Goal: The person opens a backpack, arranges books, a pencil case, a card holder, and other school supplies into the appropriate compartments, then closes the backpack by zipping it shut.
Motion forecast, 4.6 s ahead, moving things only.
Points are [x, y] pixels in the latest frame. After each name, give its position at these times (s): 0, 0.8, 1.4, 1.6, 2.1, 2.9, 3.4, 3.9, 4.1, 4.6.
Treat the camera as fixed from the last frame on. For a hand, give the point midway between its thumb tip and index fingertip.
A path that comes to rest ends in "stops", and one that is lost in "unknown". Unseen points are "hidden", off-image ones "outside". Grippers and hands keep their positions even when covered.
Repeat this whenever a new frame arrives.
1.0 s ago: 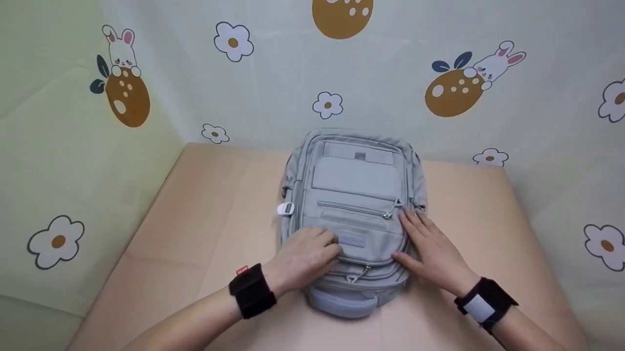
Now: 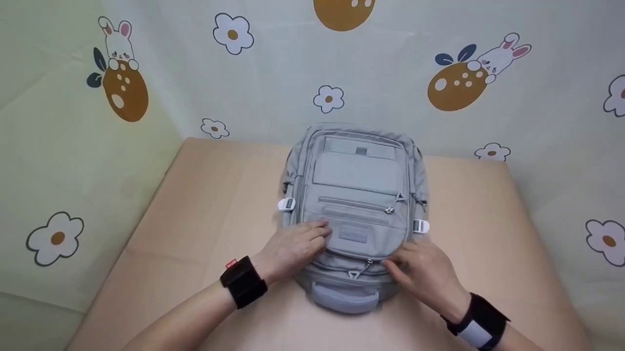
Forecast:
metal backpack zipper pull: [361, 270] [374, 261] [390, 258] [403, 255] [405, 253] [405, 253] [407, 250] [415, 229] stops
left hand: [317, 247] [319, 247] [317, 247] [317, 247] [324, 248] [364, 254] [361, 254] [362, 255] [363, 255] [386, 250]
right hand: [382, 265] [375, 269] [394, 265] [405, 262] [408, 261] [407, 260] [408, 256] [416, 234] stops

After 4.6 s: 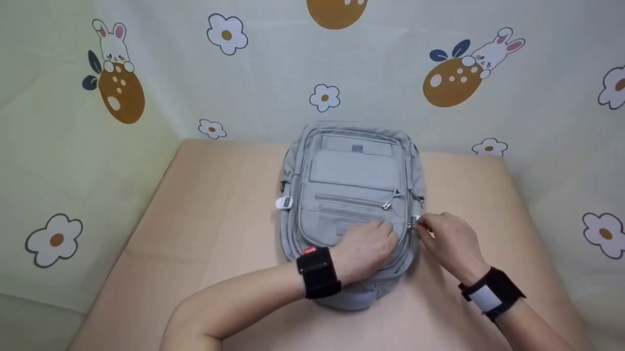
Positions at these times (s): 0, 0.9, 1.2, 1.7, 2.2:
metal backpack zipper pull: [412, 225] [413, 219] [414, 205] [412, 194] [412, 193]
right hand: [414, 230] [414, 223] [414, 211] [411, 199] [412, 199]

